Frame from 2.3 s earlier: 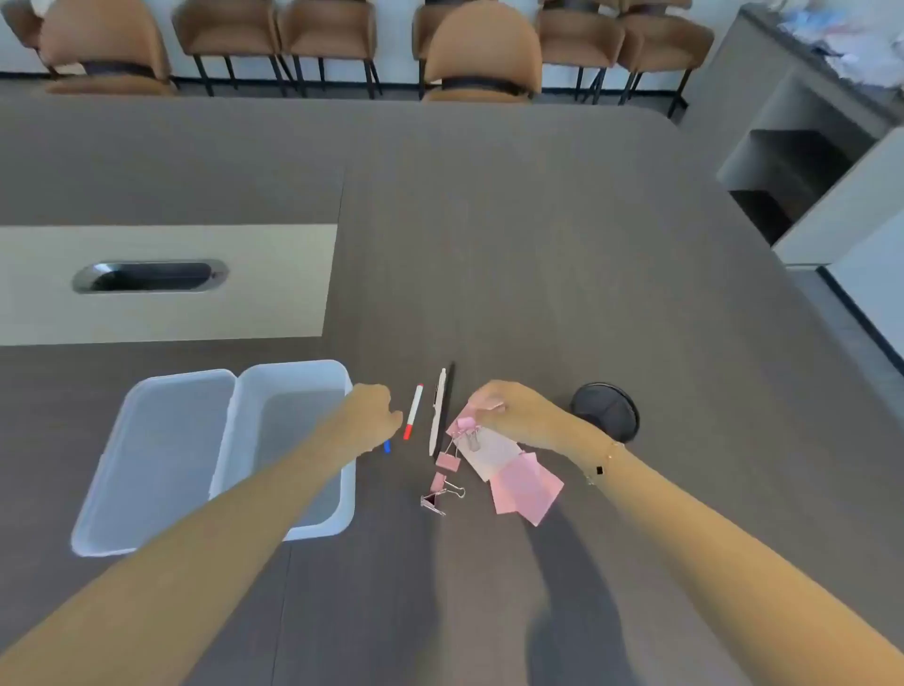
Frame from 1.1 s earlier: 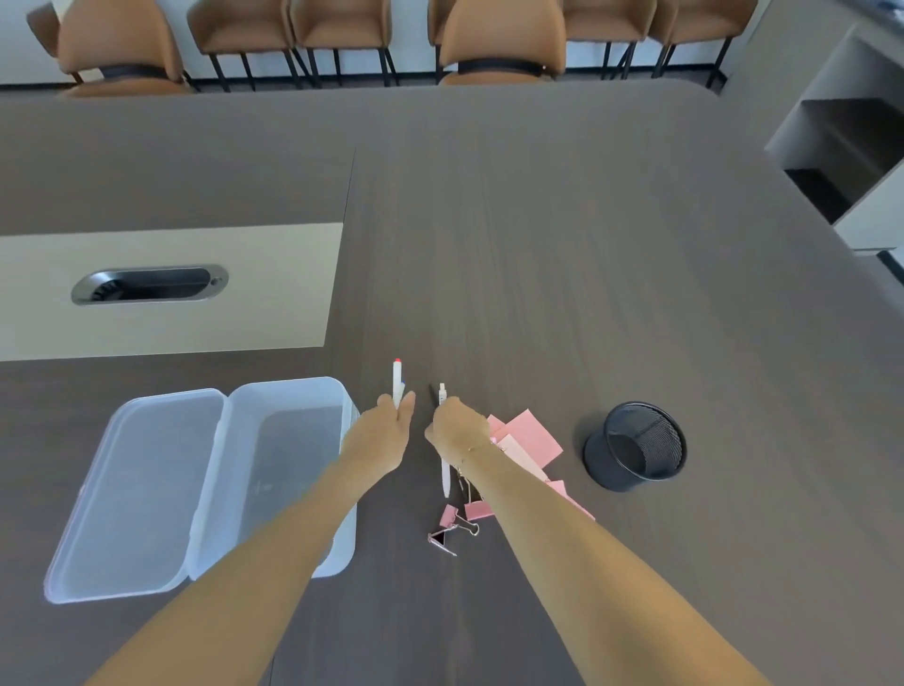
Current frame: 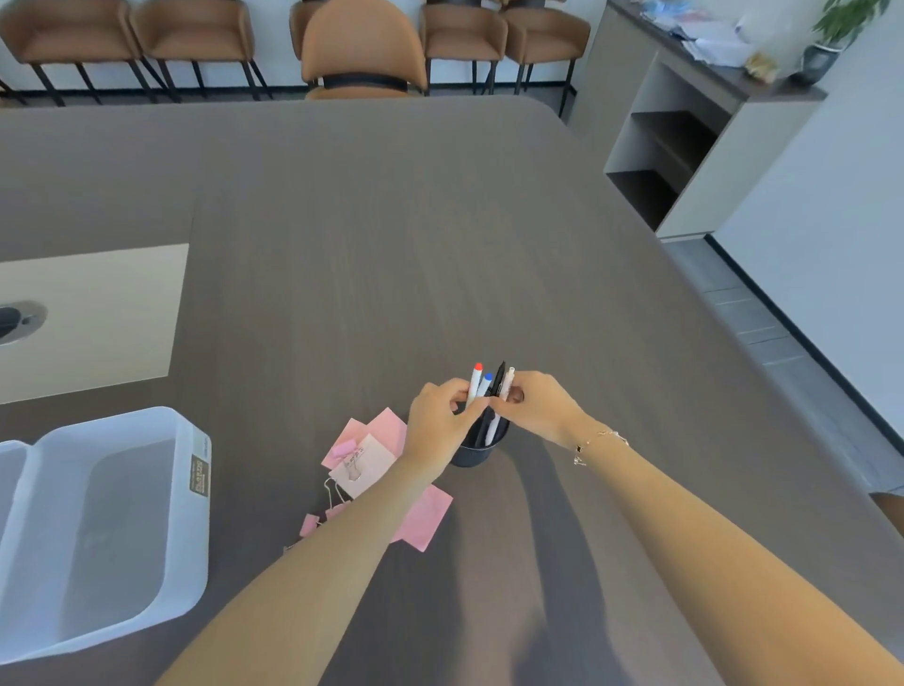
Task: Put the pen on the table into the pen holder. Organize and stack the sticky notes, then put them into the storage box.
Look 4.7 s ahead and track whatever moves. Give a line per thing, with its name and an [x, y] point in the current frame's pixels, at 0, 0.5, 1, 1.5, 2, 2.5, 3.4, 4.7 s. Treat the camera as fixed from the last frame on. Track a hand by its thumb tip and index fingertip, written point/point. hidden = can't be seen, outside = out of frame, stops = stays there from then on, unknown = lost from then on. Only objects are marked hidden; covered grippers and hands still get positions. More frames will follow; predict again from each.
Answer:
white marker with red cap: [475, 383] [474, 399] [474, 414] [474, 429] stops
white marker with blue cap: [484, 386] [459, 426] stops
black pen: [493, 397] [470, 392] stops
pink sticky notes: [384, 471] [384, 471] [384, 471] [390, 477] [383, 468] [371, 449] [361, 428] [238, 380]
pink binder clip: [347, 454] [347, 454] [347, 454] [339, 456] [283, 466] [263, 464] stops
left hand: [488, 395]/[483, 393] [464, 390]/[462, 377] [328, 428]/[331, 421] [346, 456]/[345, 453] [289, 455]/[280, 461] [357, 467]/[333, 436] [339, 432]/[339, 421] [206, 394]/[214, 396]
right hand: [491, 400]/[511, 412] [498, 389]/[495, 383] [416, 417]/[416, 421] [411, 507]/[431, 472] [419, 474]/[427, 485] [383, 447]/[398, 447] [391, 425]/[388, 404] [286, 378]/[279, 383]

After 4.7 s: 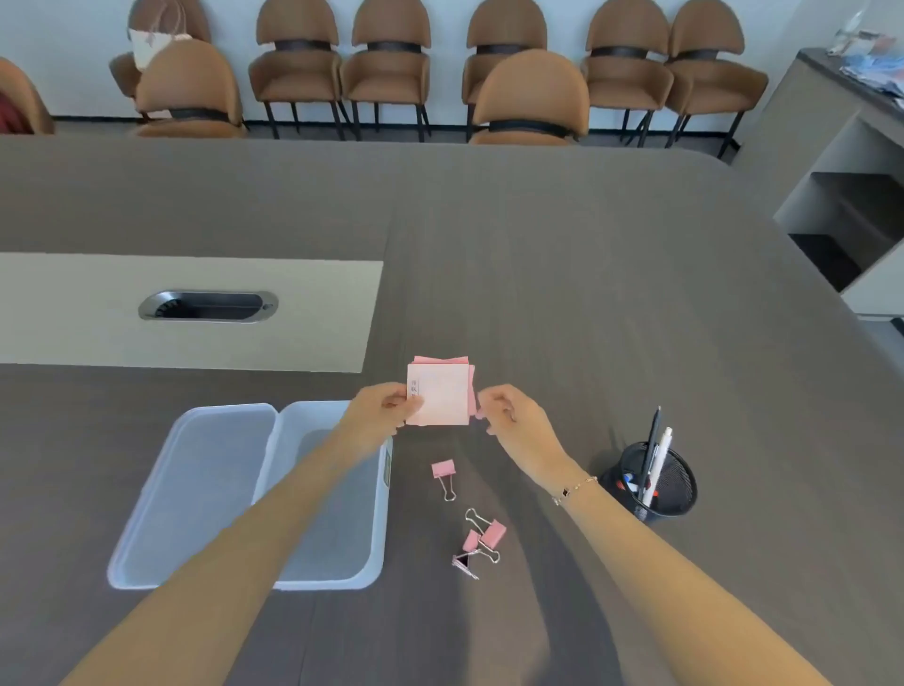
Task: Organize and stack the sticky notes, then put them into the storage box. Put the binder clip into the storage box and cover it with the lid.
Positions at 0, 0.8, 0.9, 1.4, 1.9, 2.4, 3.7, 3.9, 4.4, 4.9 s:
pink sticky notes: [441, 392] [353, 455] stops
pink binder clip: [445, 474] [445, 474] [445, 474] [443, 479] [452, 484] [464, 553] [319, 531] [333, 516] stops
pink binder clip: [492, 532] [492, 532] [492, 532] [483, 532] [493, 530] [541, 507] [348, 470] [345, 490] [357, 489] [381, 483]
pink binder clip: [473, 542] [473, 542] [473, 542] [468, 540] [484, 536] [525, 509] [330, 477] [333, 501] [350, 502] [350, 502]
pink binder clip: [463, 563] [463, 563] [463, 563] [463, 563] [463, 563] [467, 566] [340, 538] [360, 525] stops
left hand: [421, 399]/[424, 402] [340, 455]/[335, 472] [335, 450]/[327, 459] [459, 454]/[461, 426] [454, 493]/[454, 475] [468, 571]/[470, 550] [309, 554]/[313, 544] [241, 479]/[270, 469] [165, 498]/[145, 479] [200, 406]/[212, 424]
right hand: [488, 400]/[478, 403] [502, 491]/[480, 494] [502, 489]/[483, 496] [490, 548]/[464, 519] [490, 534]/[486, 519] [529, 516]/[526, 488] [332, 473]/[332, 465] [336, 493]/[333, 480] [355, 492]/[349, 463] [402, 472]/[397, 493]

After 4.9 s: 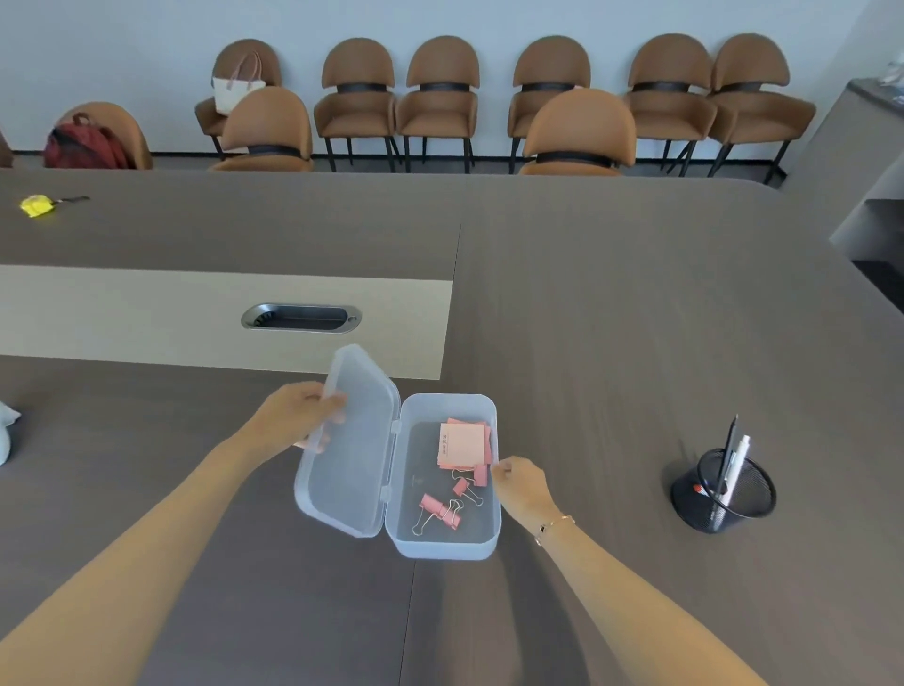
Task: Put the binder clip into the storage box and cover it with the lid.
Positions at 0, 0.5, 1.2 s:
translucent storage box with hinged lid: [442, 475] [446, 471] [469, 462]
left hand: [342, 396]/[348, 412] [427, 448]/[391, 426] [451, 468]/[444, 458]
right hand: [499, 466]/[492, 486] [523, 458]/[519, 475] [512, 487]/[518, 488]

